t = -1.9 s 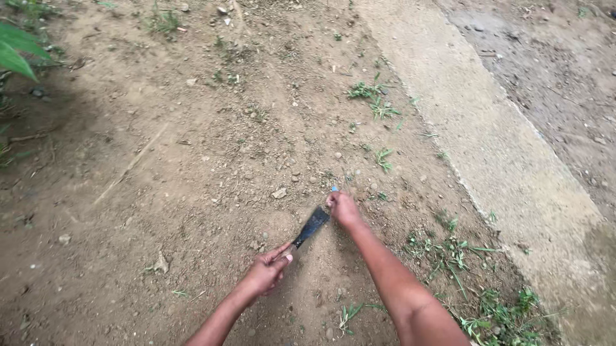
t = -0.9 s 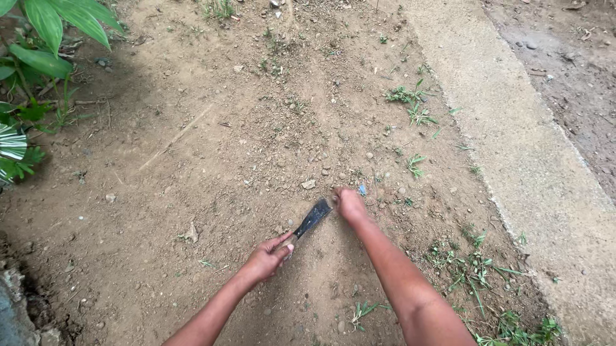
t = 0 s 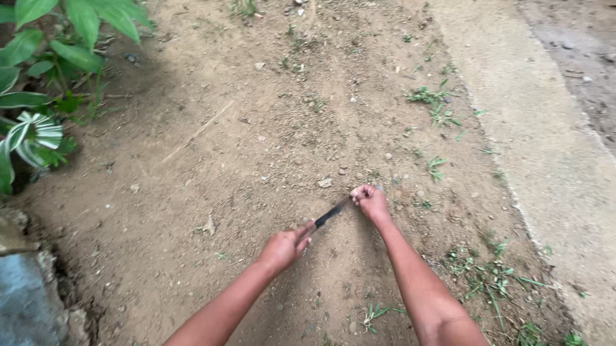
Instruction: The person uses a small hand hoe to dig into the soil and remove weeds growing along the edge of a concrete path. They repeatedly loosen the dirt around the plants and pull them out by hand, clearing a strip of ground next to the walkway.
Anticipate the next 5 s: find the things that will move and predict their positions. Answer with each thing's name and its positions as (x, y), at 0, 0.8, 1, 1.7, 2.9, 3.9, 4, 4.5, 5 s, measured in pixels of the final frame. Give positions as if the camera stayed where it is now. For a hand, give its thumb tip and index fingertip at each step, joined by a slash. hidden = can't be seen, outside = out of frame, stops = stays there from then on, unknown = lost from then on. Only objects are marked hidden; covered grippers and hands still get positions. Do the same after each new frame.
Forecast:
black-bladed weeding tool with wooden handle: (321, 221) (362, 188) (364, 189) (366, 184) (397, 183) (389, 196) (391, 193) (398, 191) (396, 208)
left hand: (309, 238)/(313, 225) (353, 201)/(355, 193) (352, 205)/(352, 191) (352, 201)/(352, 186) (386, 196)/(384, 188) (377, 211)/(376, 203) (383, 206)/(384, 199) (379, 212)/(386, 195) (378, 223)/(380, 209)
right hand: (355, 194)/(353, 195) (404, 191)/(400, 179) (399, 171)/(395, 163) (389, 170)/(388, 168) (424, 175)/(415, 171) (414, 180)/(412, 173) (417, 182)/(411, 171) (426, 177)/(424, 177) (477, 197)/(475, 191)

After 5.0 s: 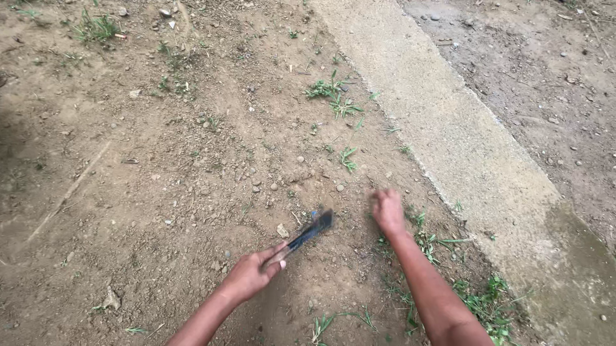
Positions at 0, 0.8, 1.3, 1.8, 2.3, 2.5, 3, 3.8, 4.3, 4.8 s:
black-bladed weeding tool with wooden handle: (296, 243) (302, 233) (322, 182) (320, 190) (330, 210) (335, 213) (353, 220) (352, 203) (400, 183) (406, 188)
small green grass tuft: (347, 160) (347, 160) (347, 160) (347, 160) (347, 160) (347, 160) (351, 183) (377, 161) hidden hidden
left hand: (280, 267)/(282, 248) (286, 254)/(288, 241) (312, 193)/(309, 190) (313, 199)/(310, 197) (328, 229)/(319, 219) (337, 238)/(323, 228) (358, 242)/(345, 231) (353, 227)/(342, 211) (401, 199)/(392, 191) (410, 206)/(399, 196)
right hand: (376, 202)/(373, 196) (341, 209)/(339, 211) (370, 177)/(366, 175) (359, 202)/(352, 200) (353, 174)/(342, 162) (351, 174)/(348, 174) (349, 181)/(351, 183) (380, 159)/(382, 161) (402, 163)/(398, 158) (403, 160)/(400, 159)

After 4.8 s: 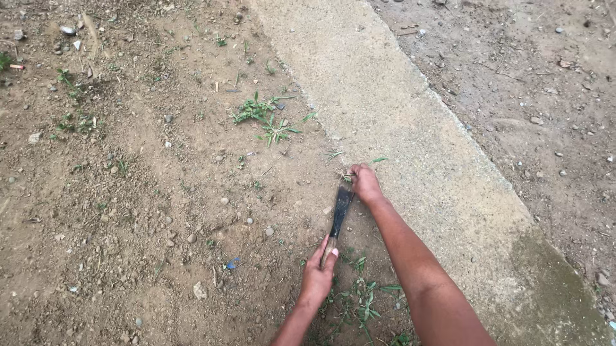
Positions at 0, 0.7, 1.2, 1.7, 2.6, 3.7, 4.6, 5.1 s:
black-bladed weeding tool with wooden handle: (336, 228) (279, 246) (252, 253) (249, 240) (225, 254) (229, 293) (191, 242) (216, 232)
left hand: (336, 254)/(329, 236) (281, 271)/(270, 251) (255, 284)/(246, 264) (257, 264)/(242, 244) (231, 283)/(220, 265) (235, 325)/(224, 307) (194, 277)/(181, 249) (218, 264)/(216, 246)
right hand: (354, 178)/(350, 177) (348, 176)/(345, 172) (262, 194)/(250, 178) (264, 189)/(255, 182) (238, 204)/(228, 192) (230, 224)/(226, 218) (279, 211)/(276, 206) (262, 177)/(253, 165)

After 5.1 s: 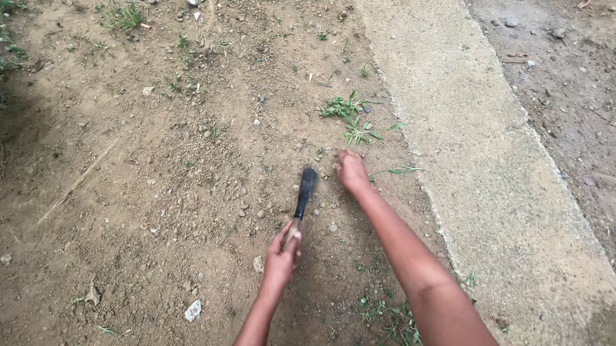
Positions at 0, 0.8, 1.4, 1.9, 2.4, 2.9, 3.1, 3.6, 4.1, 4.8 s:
black-bladed weeding tool with wooden handle: (300, 210) (321, 192) (311, 190) (325, 203) (347, 191) (348, 170) (343, 169) (354, 169) (353, 166) (346, 164)
left hand: (298, 238)/(296, 222) (320, 218)/(317, 204) (302, 218)/(303, 194) (307, 229)/(315, 210) (343, 208)/(341, 199) (343, 187)/(343, 178) (337, 188)/(335, 181) (349, 190)/(346, 180) (353, 189)/(346, 179) (345, 186)/(343, 177)
right hand: (341, 169)/(335, 156) (331, 157)/(326, 152) (371, 168)/(366, 160) (379, 200)/(377, 194) (381, 185)/(377, 179) (387, 168)/(384, 164) (384, 148)/(378, 139) (376, 142)/(374, 141) (376, 129)/(376, 130) (371, 139)/(363, 127)

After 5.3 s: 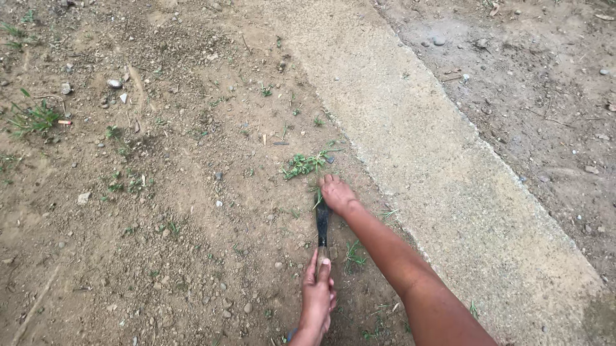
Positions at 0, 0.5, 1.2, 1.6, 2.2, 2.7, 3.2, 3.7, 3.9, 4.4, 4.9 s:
black-bladed weeding tool with wooden handle: (322, 238) (319, 228) (318, 227) (317, 223) (296, 220) (291, 217) (295, 213) (296, 217) (291, 202) (293, 230) (303, 210)
spiky green grass clump: (319, 192) (317, 182) (321, 181) (330, 184) (360, 200) (389, 217) stops
leafy green weed clump: (304, 165) (304, 165) (304, 165) (304, 165) (298, 168) (302, 166) (309, 165) (330, 155) stops
left hand: (328, 263)/(317, 249) (326, 254)/(314, 239) (319, 253)/(313, 242) (318, 243)/(309, 226) (300, 246)/(292, 231) (295, 243)/(285, 230) (302, 236)/(295, 222) (304, 239)/(297, 226) (296, 229)/(287, 210) (294, 255)/(284, 240) (306, 233)/(297, 214)
right hand: (329, 187)/(325, 179) (328, 186)/(328, 187) (332, 187)/(330, 181) (337, 187)/(333, 182) (318, 176)/(309, 166) (299, 172)/(294, 171) (319, 162)/(314, 157) (303, 164)/(303, 156) (313, 171)/(302, 162) (315, 174)/(309, 158) (324, 178)/(318, 169)

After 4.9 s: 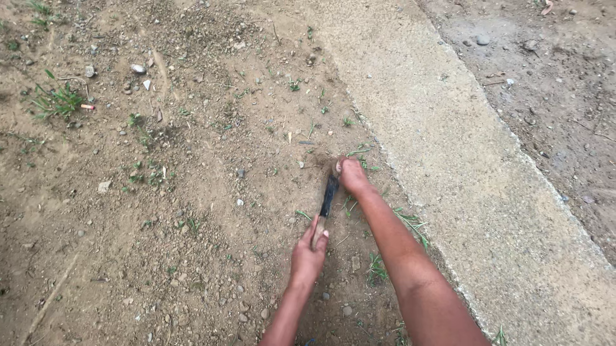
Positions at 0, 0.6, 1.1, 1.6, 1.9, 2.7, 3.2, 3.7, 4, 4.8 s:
black-bladed weeding tool with wooden handle: (324, 210) (330, 202) (334, 210) (339, 190) (339, 202) (343, 186) (280, 229) (251, 233) (173, 295) (157, 291)
leafy green weed clump: (360, 158) (348, 157) (341, 160) (360, 160) (370, 163) (397, 171) stops
left hand: (325, 235)/(317, 213) (327, 224)/(324, 210) (336, 232)/(327, 214) (329, 217)/(332, 191) (333, 229)/(326, 214) (333, 202)/(338, 204) (285, 257)/(278, 246) (247, 265)/(241, 244) (164, 330)/(169, 305) (149, 321)/(154, 297)
right hand: (346, 174)/(341, 165) (350, 164)/(339, 152) (347, 160)/(346, 150) (366, 156)/(367, 158) (380, 153)/(376, 153) (371, 148)/(365, 148) (282, 173)/(279, 163) (278, 168)/(272, 168) (213, 200)/(208, 199) (215, 225)/(209, 223)

